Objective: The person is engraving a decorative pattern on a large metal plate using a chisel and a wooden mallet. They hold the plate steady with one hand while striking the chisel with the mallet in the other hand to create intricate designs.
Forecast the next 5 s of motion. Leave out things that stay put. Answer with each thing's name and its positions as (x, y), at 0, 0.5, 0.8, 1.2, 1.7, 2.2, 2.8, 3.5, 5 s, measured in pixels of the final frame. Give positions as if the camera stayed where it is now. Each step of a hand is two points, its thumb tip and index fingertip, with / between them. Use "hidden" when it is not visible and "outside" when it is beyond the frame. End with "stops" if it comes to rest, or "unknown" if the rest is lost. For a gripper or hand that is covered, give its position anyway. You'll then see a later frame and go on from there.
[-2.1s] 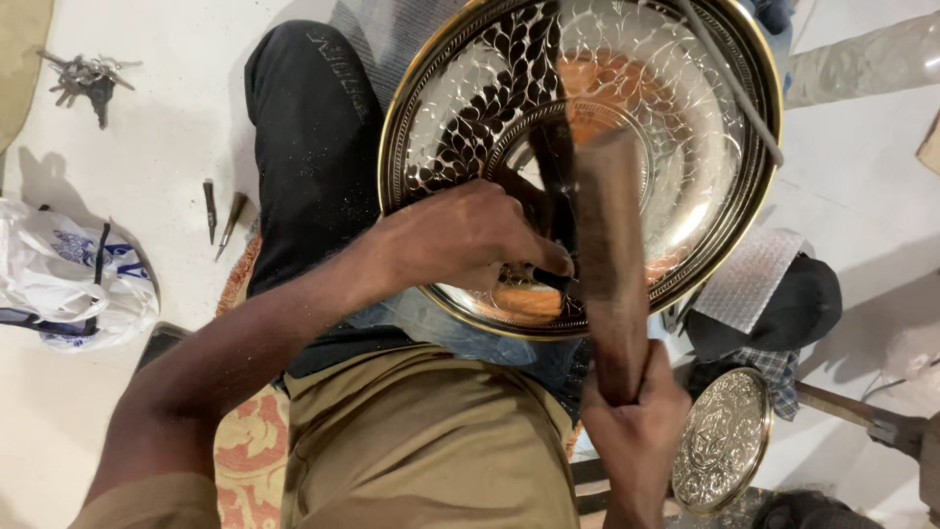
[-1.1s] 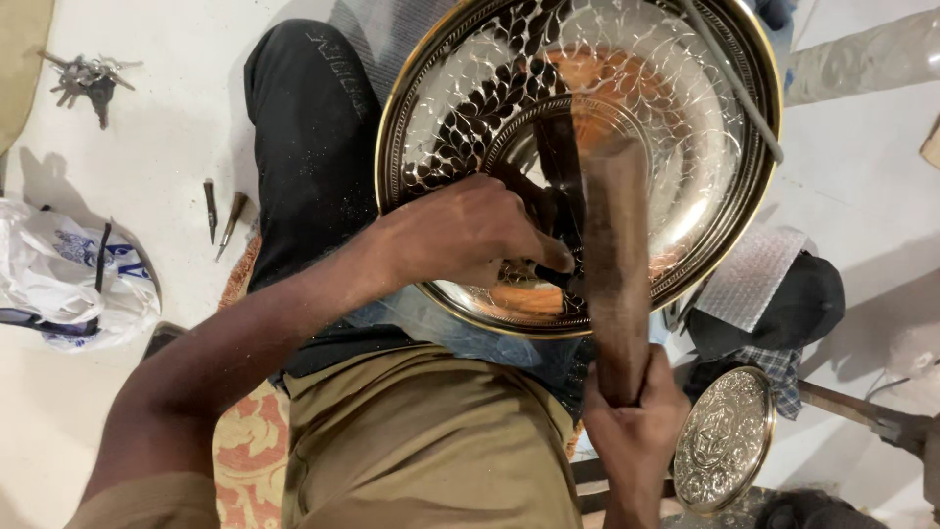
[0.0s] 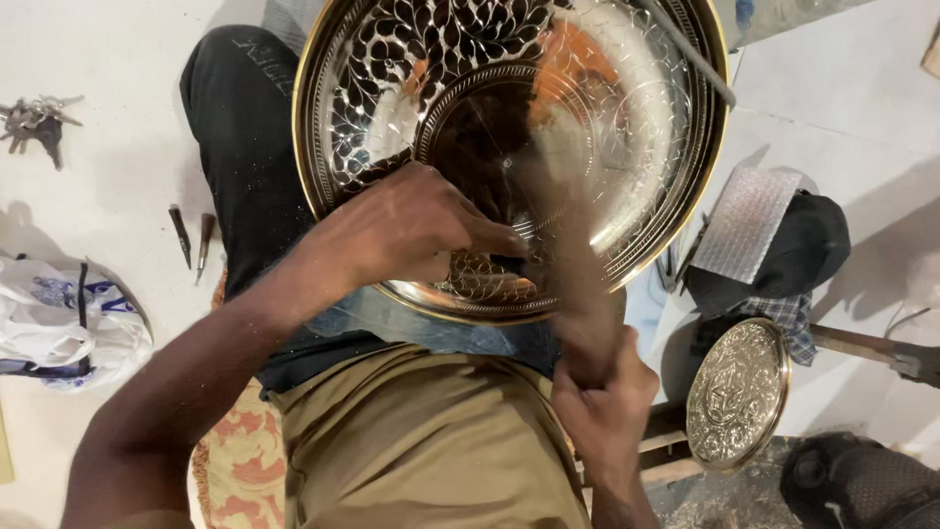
wooden mallet stick: (570, 264) (560, 258) (561, 261) (720, 304) (570, 242) (608, 242) (591, 174) (548, 178) (557, 161)
dark metal engraving chisel: (510, 264) (502, 262) (502, 261) (509, 263) (506, 261) (488, 205) (476, 233) (461, 197) (503, 216)
left hand: (448, 234)/(529, 243) (443, 242)/(515, 244) (446, 230)/(518, 242) (450, 234)/(510, 247) (448, 236)/(514, 241) (416, 222)/(474, 186) (409, 241)/(480, 203) (407, 210)/(460, 196) (436, 202)/(523, 189)
right hand: (564, 348)/(587, 339) (553, 353)/(575, 335) (554, 345)/(577, 337) (566, 348)/(590, 350) (548, 351)/(572, 337) (525, 347)/(554, 331) (561, 317)/(599, 281) (532, 327)/(559, 305) (574, 301)/(605, 273)

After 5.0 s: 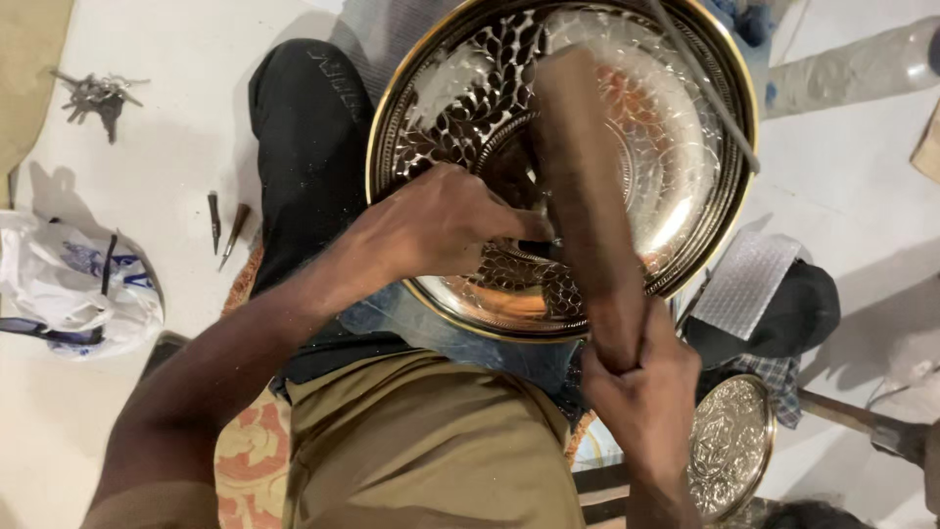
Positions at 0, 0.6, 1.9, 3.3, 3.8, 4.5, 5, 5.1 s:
wooden mallet stick: (590, 206) (615, 216) (615, 209) (681, 249) (609, 262) (608, 267) (690, 274) (610, 275)
left hand: (475, 227)/(558, 227) (478, 228)/(557, 228) (472, 224)/(554, 222) (483, 210)/(541, 228) (475, 211)/(544, 234) (476, 214)/(547, 235) (489, 214)/(545, 233) (484, 213)/(545, 233)
right hand: (591, 336)/(623, 314) (581, 342)/(616, 314) (583, 345)/(619, 316) (569, 353)/(590, 351) (560, 356)/(576, 368) (552, 380)/(582, 360) (555, 367)/(578, 365) (552, 366)/(573, 360)

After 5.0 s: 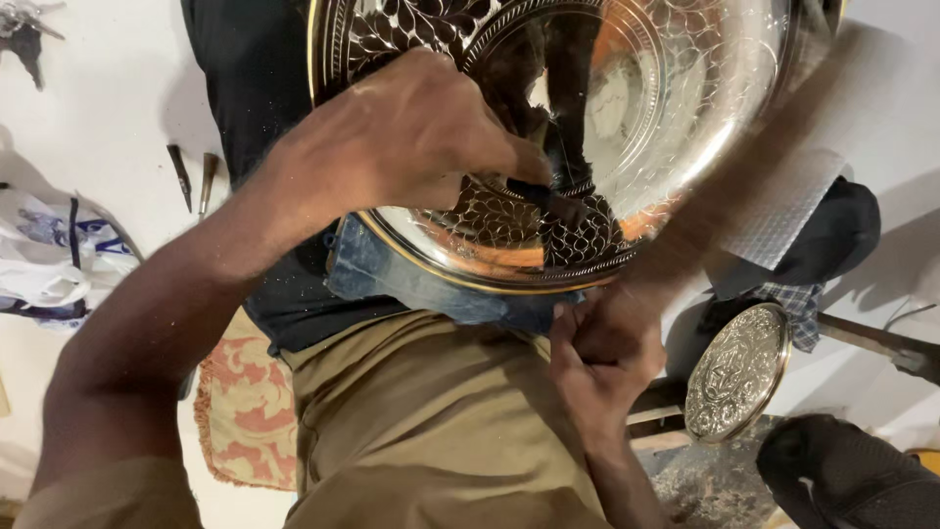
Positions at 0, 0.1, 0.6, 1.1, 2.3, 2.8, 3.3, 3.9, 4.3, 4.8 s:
wooden mallet stick: (727, 198) (631, 204) (625, 165) (642, 159) (600, 141) (596, 138) (611, 138) (784, 267) (712, 174) (647, 147)
dark metal engraving chisel: (539, 197) (542, 196) (533, 189) (529, 186) (524, 176) (524, 175) (525, 174) (528, 181) (522, 184) (528, 171)
left hand: (488, 141)/(557, 161) (481, 139)/(556, 161) (467, 137)/(534, 157) (454, 145)/(527, 160) (434, 151)/(515, 145) (438, 149)/(516, 142) (451, 147)/(513, 146) (454, 148)/(519, 154) (445, 148)/(521, 153) (447, 137)/(513, 139)
right hand: (569, 309)/(594, 307) (565, 309)/(588, 302) (563, 303)/(595, 280) (563, 298)/(595, 286) (561, 294)/(594, 271) (561, 295)/(594, 282) (560, 295)/(601, 265) (565, 286)/(605, 270) (565, 286)/(600, 276) (567, 295)/(604, 269)

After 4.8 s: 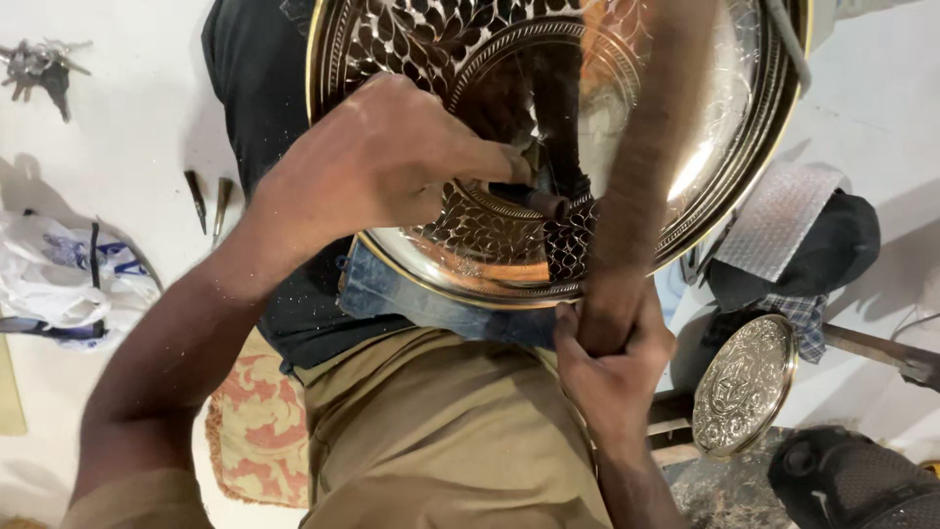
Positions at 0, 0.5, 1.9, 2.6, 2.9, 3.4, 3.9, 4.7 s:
wooden mallet stick: (643, 169) (779, 240) (819, 202) (726, 167) (712, 170) (700, 185) (770, 240) (563, 128)
dark metal engraving chisel: (529, 197) (527, 209) (233, 241) (503, 405) (470, 349) (410, 251) (476, 215) (505, 228)
large engraved metal plate: (555, 96) (555, 96) (532, 100) (529, 110) (528, 106) (539, 104) (549, 95) (549, 95)
left hand: (451, 166)/(514, 168) (441, 177)/(536, 176) (265, 250)/(263, 227) (494, 364)/(530, 325) (495, 353)/(539, 317) (424, 277)/(435, 252) (472, 238)/(502, 194) (477, 259)/(505, 212)
right hand: (569, 312)/(605, 287) (574, 313)/(606, 311) (621, 284)/(650, 266) (652, 219)/(630, 225) (621, 227)/(617, 229) (614, 229)/(615, 226) (636, 303)/(653, 298) (648, 281)/(655, 231)

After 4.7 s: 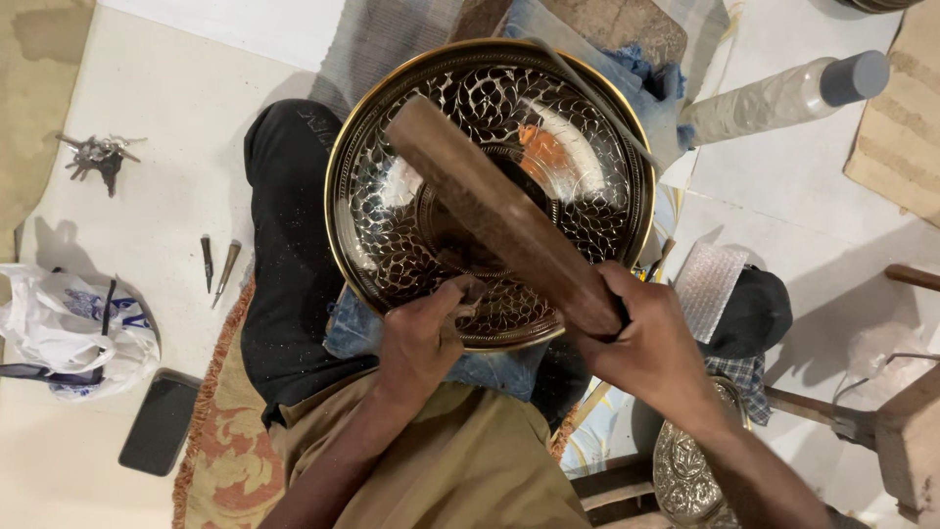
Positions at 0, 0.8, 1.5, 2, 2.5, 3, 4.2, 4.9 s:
wooden mallet stick: (507, 217) (475, 224) (474, 268) (478, 242) (484, 268) (479, 264) (530, 225) (494, 252)
right hand: (575, 332)/(578, 294) (587, 338)/(586, 297) (595, 346)/(595, 305) (593, 349)/(586, 301) (594, 347)/(589, 303) (591, 346)/(583, 307) (582, 353)/(591, 315) (579, 350)/(586, 316)

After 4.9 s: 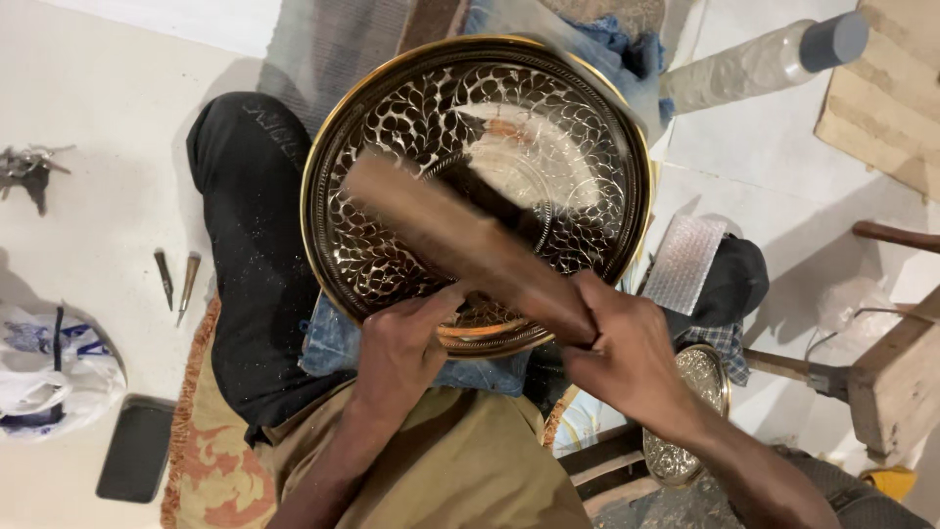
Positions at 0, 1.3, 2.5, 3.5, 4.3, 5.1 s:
wooden mallet stick: (473, 247) (754, 193) (842, 240) (769, 205) (555, 262) (455, 283)
dark metal engraving chisel: (468, 297) (263, 39) (260, 92) (426, 280) (467, 307) (467, 307)
large engraved metal plate: (476, 197) (480, 193) (464, 269) (490, 201) stops
grey holding cord: (602, 88) (602, 88) (528, 167) (514, 199) stops
left hand: (432, 335)/(462, 284) (309, 52)/(326, 27) (366, 119)/(366, 92) (442, 309)/(448, 282) (419, 335)/(474, 299) (420, 339)/(474, 295)
right hand: (568, 343)/(573, 308) (622, 272)/(641, 233) (707, 225)/(746, 208) (636, 252)/(675, 239) (530, 389)/(550, 371) (566, 393)/(570, 360)

